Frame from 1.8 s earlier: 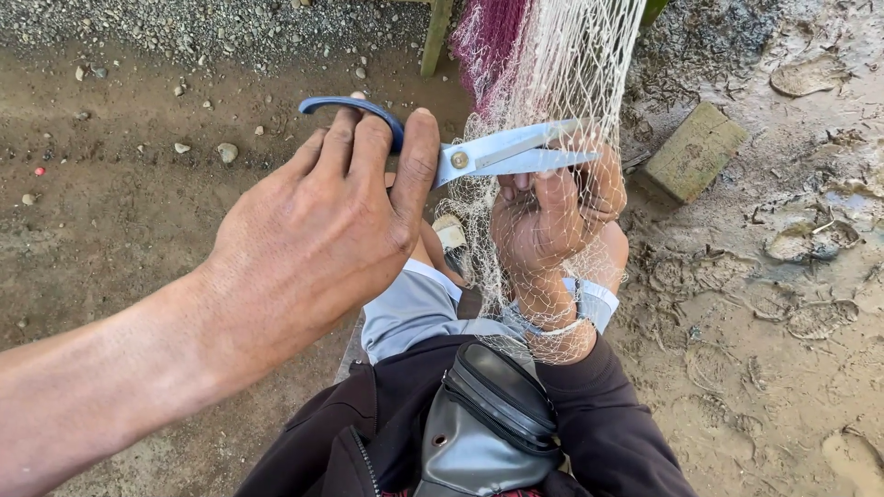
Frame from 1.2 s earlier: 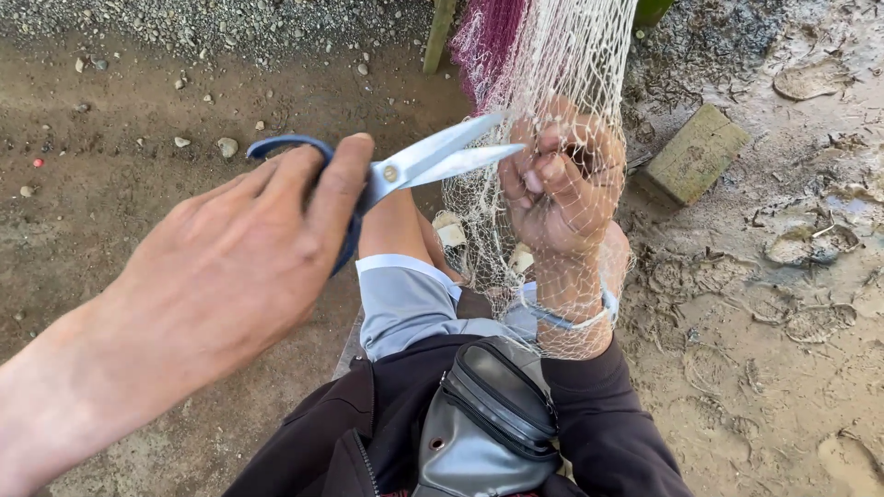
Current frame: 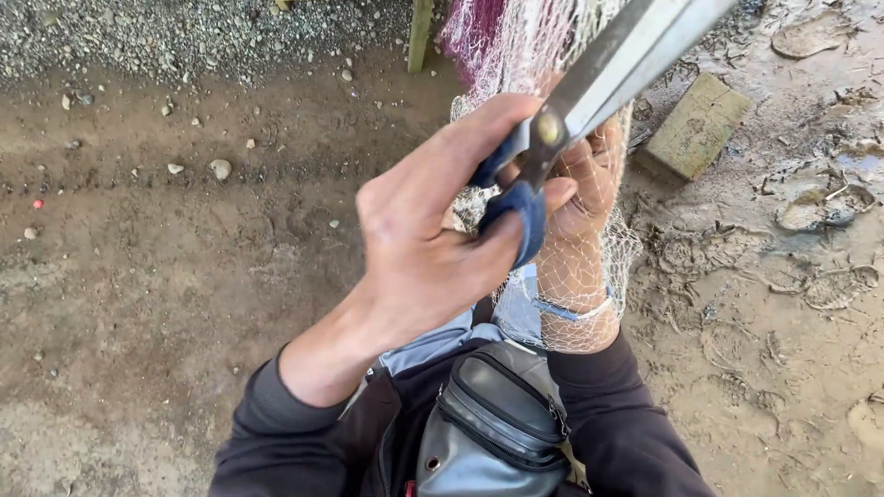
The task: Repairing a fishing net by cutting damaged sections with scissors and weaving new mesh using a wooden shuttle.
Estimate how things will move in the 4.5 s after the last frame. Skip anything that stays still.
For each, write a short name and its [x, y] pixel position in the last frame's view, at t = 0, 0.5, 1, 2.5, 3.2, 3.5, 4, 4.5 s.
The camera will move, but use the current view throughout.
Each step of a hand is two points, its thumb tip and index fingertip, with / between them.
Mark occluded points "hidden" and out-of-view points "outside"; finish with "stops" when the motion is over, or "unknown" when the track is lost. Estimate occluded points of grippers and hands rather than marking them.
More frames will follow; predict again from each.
blue-handled scissors: [547, 135] [554, 142] [550, 116] [450, 141] [456, 136] [464, 149] [487, 150] [491, 149]
white fishing net: [559, 166] [596, 156] [619, 140] [606, 123] [588, 142] [587, 151] stops
left hand: [561, 183]/[528, 117] [571, 161]/[534, 113] [599, 154]/[543, 76] [350, 179]/[417, 79] [378, 173]/[411, 93] [388, 189]/[422, 79] [403, 166]/[427, 91] [437, 161]/[431, 129]
right hand: [623, 216]/[648, 204] [590, 141]/[572, 123] [599, 139]/[583, 100] [600, 137]/[601, 121] [600, 144]/[605, 127] [594, 148]/[598, 128] [592, 151]/[586, 116] [588, 141]/[590, 135]

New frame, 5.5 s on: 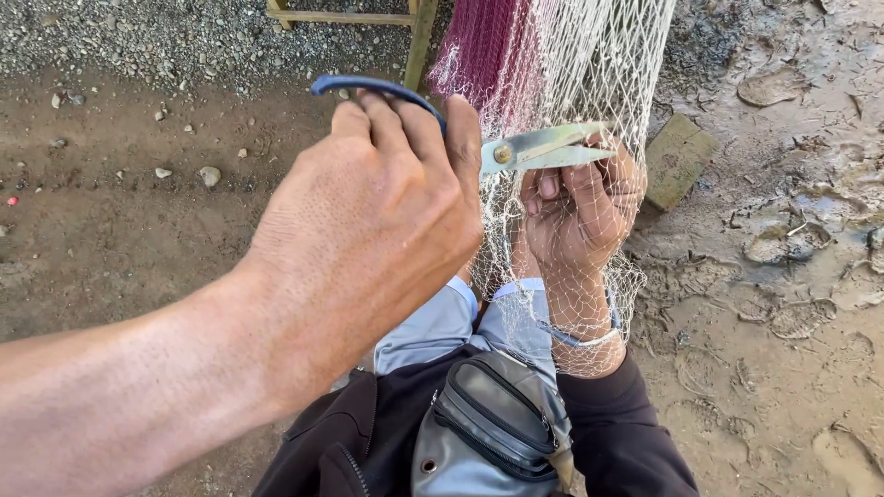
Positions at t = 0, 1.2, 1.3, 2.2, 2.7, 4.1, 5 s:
blue-handled scissors: [490, 155] [488, 162] [488, 159] [469, 167] [472, 171] [343, 315] [346, 361]
left hand: [425, 166]/[450, 97] [421, 170]/[455, 113] [421, 168]/[461, 102] [394, 175]/[448, 114] [396, 184]/[449, 120] [338, 336]/[336, 321] [476, 315]/[450, 254]
right hand: [574, 158]/[571, 155] [576, 162]/[603, 159] [575, 164]/[604, 161] [584, 171]/[584, 142] [587, 175]/[586, 138] [606, 164]/[614, 129] [626, 177]/[624, 144]

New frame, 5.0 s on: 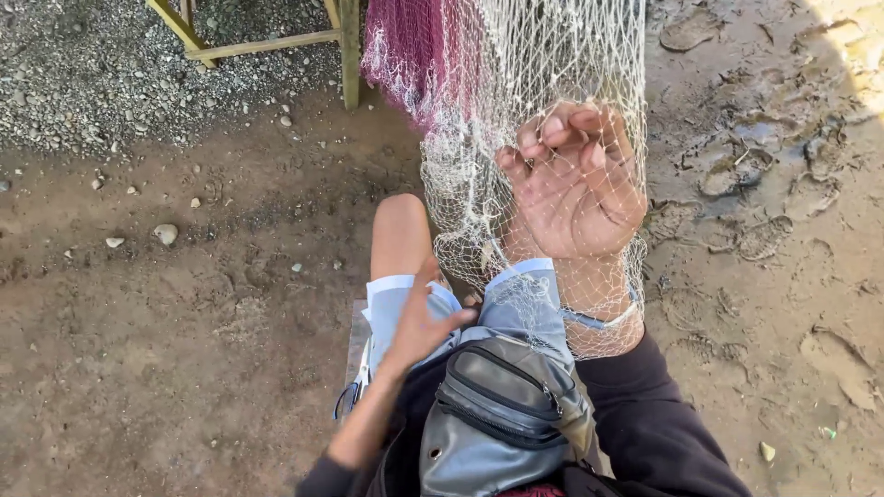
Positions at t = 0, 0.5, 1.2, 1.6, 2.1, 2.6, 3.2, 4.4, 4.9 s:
wooden netting shuttle: hidden hidden [395, 348] [413, 352] [423, 355] [436, 359] hidden hidden hidden
white fishing net: [539, 152] [543, 155] [554, 164] [542, 165] [529, 163] [519, 160] [510, 159] [529, 161] [538, 160]
left hand: [472, 312]/[433, 259] [415, 333]/[416, 321] [393, 334]/[412, 367] [427, 341]/[431, 374] [438, 352]/[437, 378] [454, 362]/[442, 382] [452, 361]/[435, 378] [419, 358]/[421, 370] [393, 351]/[393, 364]
right hand: [586, 154]/[578, 124] [618, 146]/[600, 120] [641, 148]/[600, 144] [628, 140]/[581, 146] [611, 127]/[583, 117] [603, 121]/[556, 145] [597, 116]/[547, 127] [637, 134]/[551, 170] [660, 135]/[558, 155]

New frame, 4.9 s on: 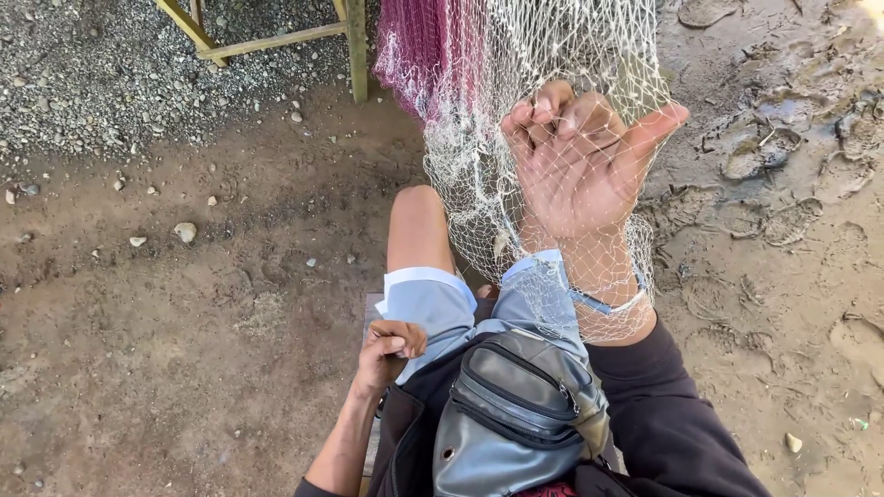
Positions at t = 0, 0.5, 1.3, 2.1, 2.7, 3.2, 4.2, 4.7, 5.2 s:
wooden netting shuttle: hidden [371, 332] [379, 326] [383, 336] [354, 203] outside [531, 6] [631, 305] [376, 280]
white fishing net: [546, 145] [556, 144] [551, 143] [556, 141] [569, 135] [617, 116] [621, 98] [570, 98] [574, 110]
left hand: [406, 343]/[407, 355] [379, 333]/[386, 350] [385, 323]/[391, 342] [393, 327]/[398, 341] [365, 215]/[372, 166] outside/[583, 43] [672, 100]/[730, 102] [699, 391]/[692, 383] [427, 244]/[423, 168]
right hand: [675, 114]/[566, 140] [689, 111]/[580, 133] [668, 124]/[576, 145] [689, 125]/[608, 127] [707, 131]/[625, 155] [712, 144]/[613, 165] [713, 121]/[618, 140] [692, 97]/[586, 141] [699, 92]/[600, 133]

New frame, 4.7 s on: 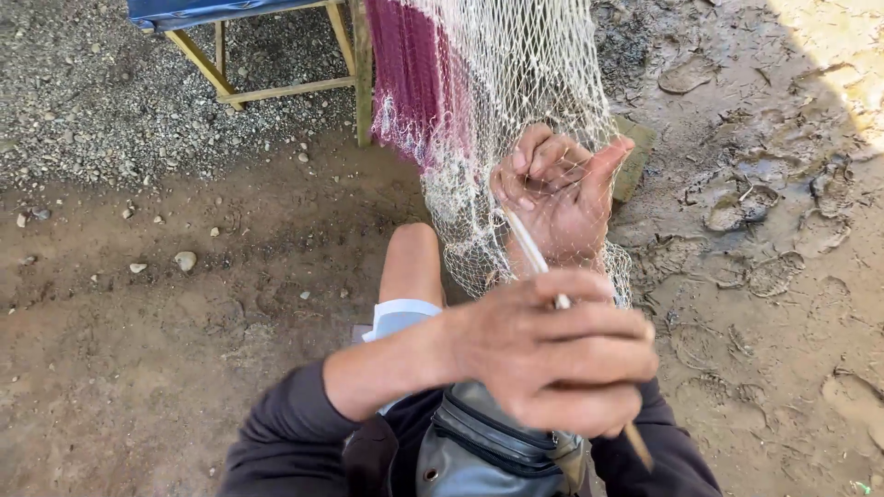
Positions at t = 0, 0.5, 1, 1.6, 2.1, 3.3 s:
wooden netting shuttle: [569, 318] [344, 282] [470, 152] [406, 248] [410, 275] [419, 325]
white fishing net: [525, 145] [526, 154] [532, 148] [504, 133] [482, 138] [484, 165]
left hand: [622, 392]/[621, 388] [389, 253]/[390, 192] [516, 106]/[521, 109] [472, 185]/[486, 169] [471, 236]/[479, 215] [459, 274]/[471, 260]
right hand: [624, 148]/[538, 180] [627, 143]/[546, 173] [544, 147]/[546, 119] [531, 166]/[520, 172] [553, 127]/[519, 116] [512, 159]/[517, 153]

